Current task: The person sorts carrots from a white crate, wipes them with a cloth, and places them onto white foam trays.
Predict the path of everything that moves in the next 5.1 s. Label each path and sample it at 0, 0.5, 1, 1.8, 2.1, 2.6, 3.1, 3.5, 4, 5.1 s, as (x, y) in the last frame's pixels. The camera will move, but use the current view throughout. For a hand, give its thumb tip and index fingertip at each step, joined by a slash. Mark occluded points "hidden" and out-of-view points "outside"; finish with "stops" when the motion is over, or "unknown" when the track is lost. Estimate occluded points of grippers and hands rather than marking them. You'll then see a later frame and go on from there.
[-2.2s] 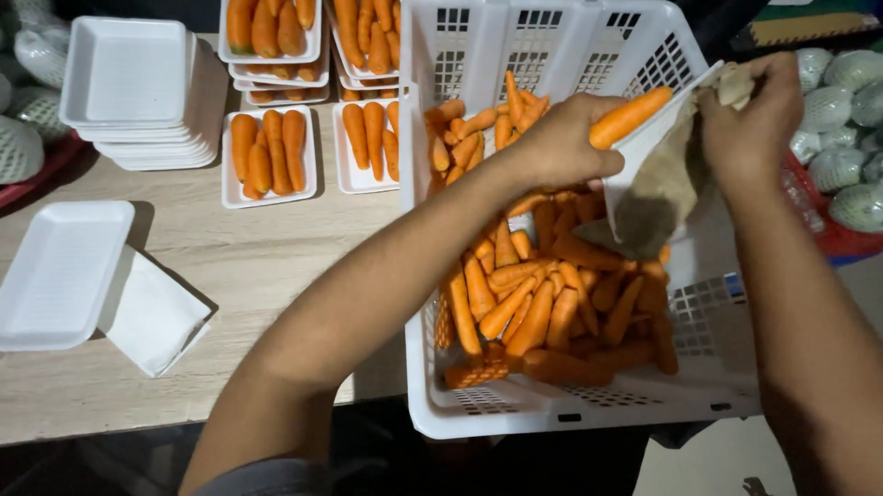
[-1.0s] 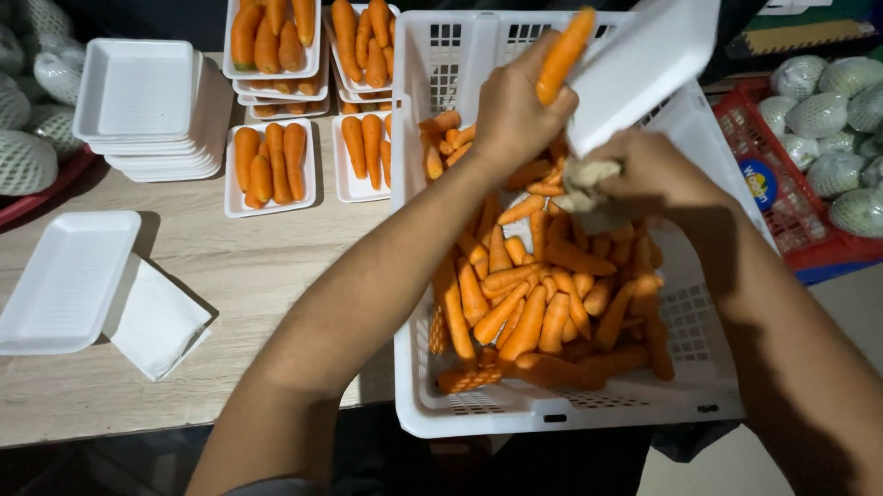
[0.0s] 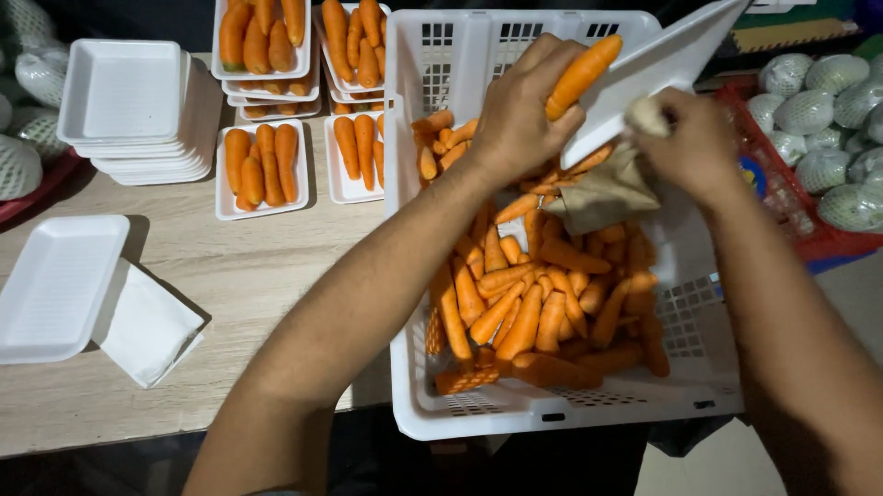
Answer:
white foam tray: (654, 76) (641, 57) (542, 14) (347, 276) (348, 264) stops
beige cloth: (610, 182) (601, 180) (579, 203) (583, 207) (584, 205) (585, 204) (581, 203) (575, 203) (636, 151) (638, 148)
tapered orange carrot: (582, 76) (566, 56) (414, 33) (275, 318) (270, 322) (333, 260) (382, 261) (376, 251) stops
left hand: (577, 108)/(590, 51) (560, 88)/(570, 31) (441, 38)/(422, 21) (304, 326)/(293, 314) (287, 319)/(270, 305) (330, 285)/(348, 269) (393, 285)/(399, 274) (365, 262)/(383, 250) (577, 177)/(592, 168) (630, 96)/(622, 107)
right hand: (628, 130)/(638, 114) (620, 135)/(618, 119) (571, 195)/(568, 190) (579, 196)/(575, 187) (582, 195)/(579, 185) (584, 192)/(580, 183) (583, 194)/(581, 187) (579, 189)/(573, 179) (674, 92)/(670, 73) (687, 77)/(677, 48)

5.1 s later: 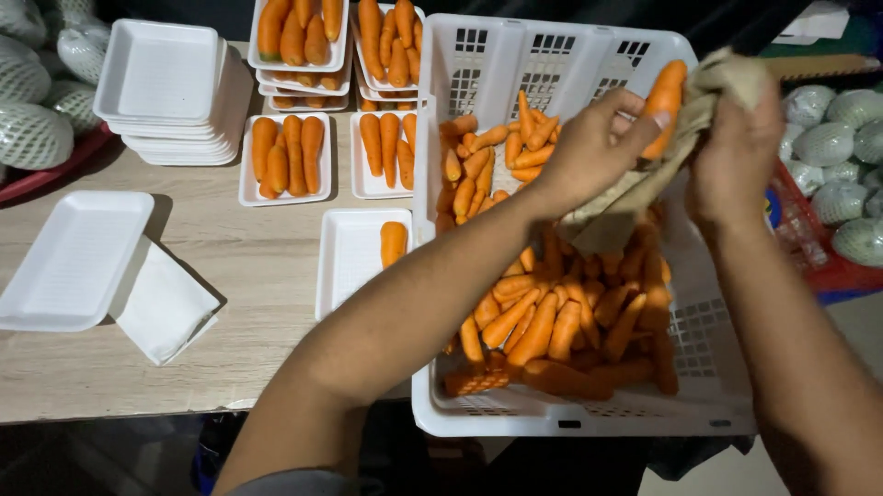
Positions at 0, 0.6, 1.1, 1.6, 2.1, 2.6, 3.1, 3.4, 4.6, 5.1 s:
beige cloth: (662, 165) (649, 188) (664, 202) (634, 205) (656, 194) (651, 202) (622, 210) (623, 214) (626, 221) (618, 207)
medium orange carrot: (662, 109) (654, 150) (697, 150) (646, 152) (672, 130) (678, 153) (654, 154) (659, 151) (659, 153) (632, 141)
left hand: (661, 113)/(650, 124) (672, 159)/(677, 121) (673, 167)/(691, 135) (667, 171)/(675, 126) (672, 170)/(673, 127) (656, 189)/(689, 132) (631, 142)/(654, 115) (660, 143)/(649, 129) (665, 174)/(656, 151) (620, 165)/(633, 130)
right hand: (718, 99)/(711, 69) (667, 117)/(705, 67) (731, 95)/(697, 103) (665, 123)/(683, 77) (725, 85)/(695, 80) (713, 103)/(693, 111) (649, 123)/(652, 102) (676, 119)/(665, 113) (691, 109)/(672, 111) (664, 113)/(647, 97)

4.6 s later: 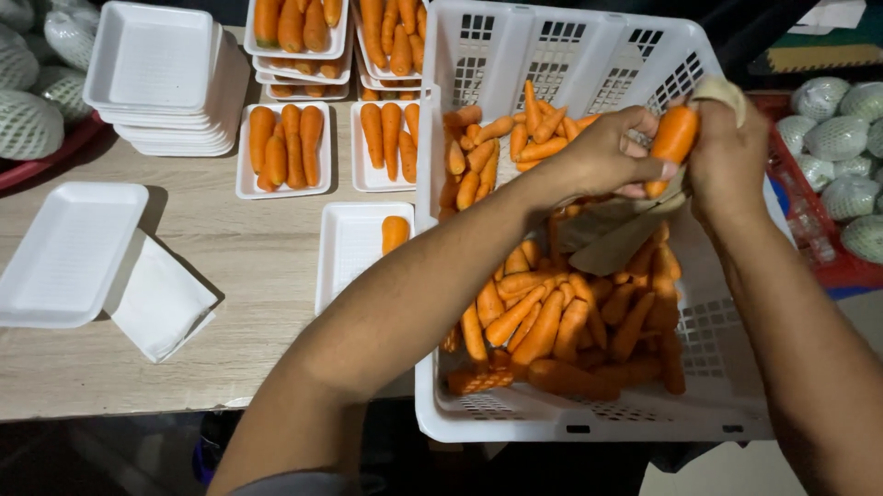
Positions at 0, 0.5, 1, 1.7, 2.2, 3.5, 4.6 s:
beige cloth: (635, 218) (627, 203) (630, 211) (634, 203) (625, 216) (644, 221) (654, 229)
medium orange carrot: (671, 147) (645, 134) (658, 151) (670, 132) (645, 129) (675, 140) (355, 198)
left hand: (677, 170)/(668, 145) (629, 160)/(644, 123) (641, 177)/(664, 130) (643, 158)/(667, 116) (673, 139)/(652, 136) (646, 144)/(711, 119) (363, 185)/(339, 163)
right hand: (706, 102)/(686, 104) (678, 106)/(660, 89) (688, 107)/(669, 120) (677, 109)/(646, 113) (670, 122)/(653, 133) (686, 111)/(679, 132) (683, 125)/(652, 155)

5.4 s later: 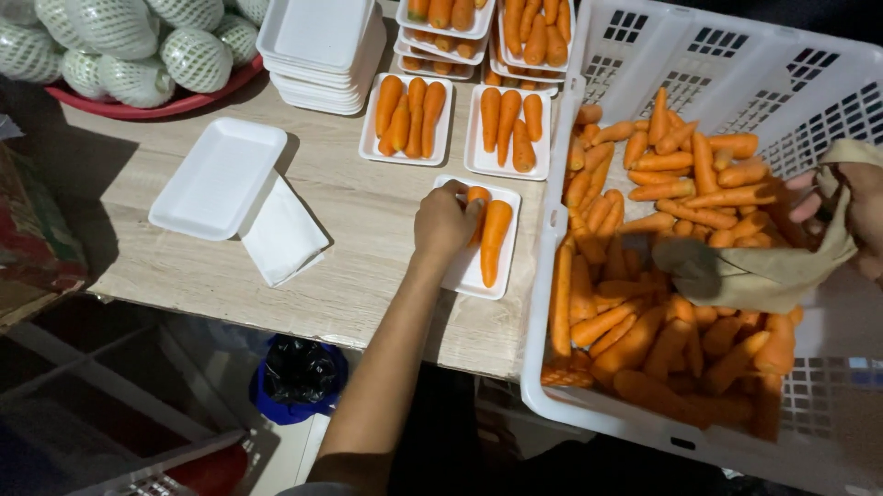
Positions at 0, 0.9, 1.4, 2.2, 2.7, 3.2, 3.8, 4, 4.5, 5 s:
beige cloth: hidden (767, 255) (780, 254) (772, 227) outside outside (880, 145) outside (838, 244) (803, 243)
medium orange carrot: (476, 214) (500, 206) stops
long orange carrot: (561, 303) (561, 303) (571, 303) outside outside outside outside outside outside (801, 107)
left hand: (477, 203)/(467, 196) (565, 267)/(604, 251) (555, 279)/(598, 244) outside/(842, 140) (859, 238)/(856, 235) outside (854, 242)/(841, 184) outside/(868, 229) outside (811, 19)/(814, 44)

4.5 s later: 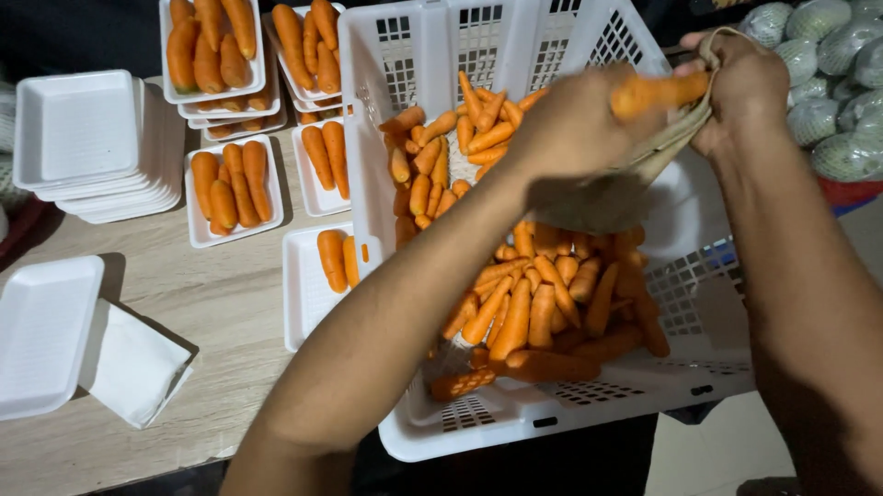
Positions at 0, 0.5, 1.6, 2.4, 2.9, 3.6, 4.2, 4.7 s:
beige cloth: (642, 168) (597, 188) (663, 124) (648, 141) (679, 156) (665, 142) (642, 153) (549, 235)
long orange carrot: (660, 92) (529, 77) (655, 88) (636, 109) (685, 111) (659, 89) (656, 97) (616, 62)
left hand: (663, 112)/(650, 119) outside/(527, 11) (657, 178)/(638, 70) (638, 202)/(619, 107) (672, 132)/(657, 140) (647, 106)/(667, 136) (644, 100)/(654, 108) (617, 79)/(588, 83)
right hand: (716, 46)/(687, 38) (581, 101)/(563, 116) (697, 56)/(671, 51) (638, 71)/(622, 73) (697, 41)/(678, 50) (726, 37)/(665, 47) (669, 47)/(648, 78) (608, 76)/(570, 92)

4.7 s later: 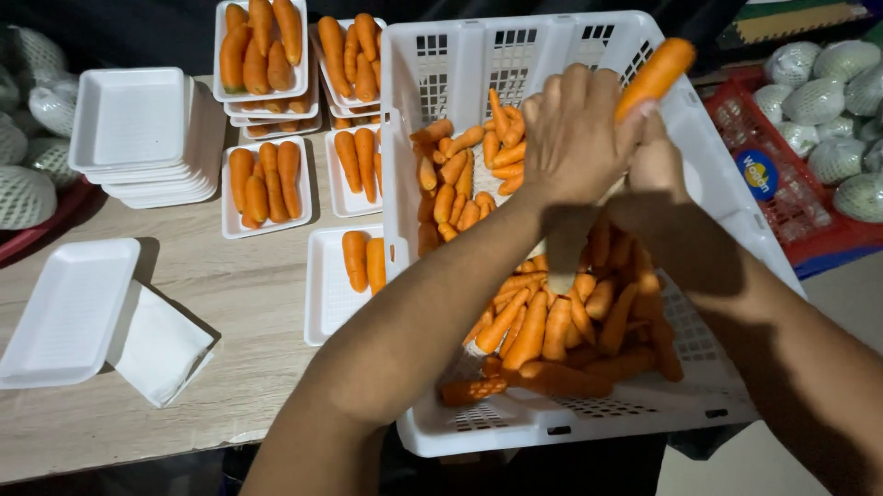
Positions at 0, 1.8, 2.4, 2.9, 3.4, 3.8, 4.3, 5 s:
beige cloth: (568, 248) (572, 217) (578, 215) (583, 213) (581, 217) (651, 184) (674, 165) (640, 119)
long orange carrot: (647, 85) (293, 180) (326, 256) (324, 254) (329, 280) stops
left hand: (647, 102)/(617, 105) (279, 153)/(283, 173) (329, 265)/(310, 259) (314, 257)/(309, 253) (424, 149)/(412, 134) (570, 184)/(581, 164) (579, 175)/(575, 161) (637, 159)/(619, 167)
right hand: (637, 99)/(598, 113) (570, 135)/(559, 151) unknown

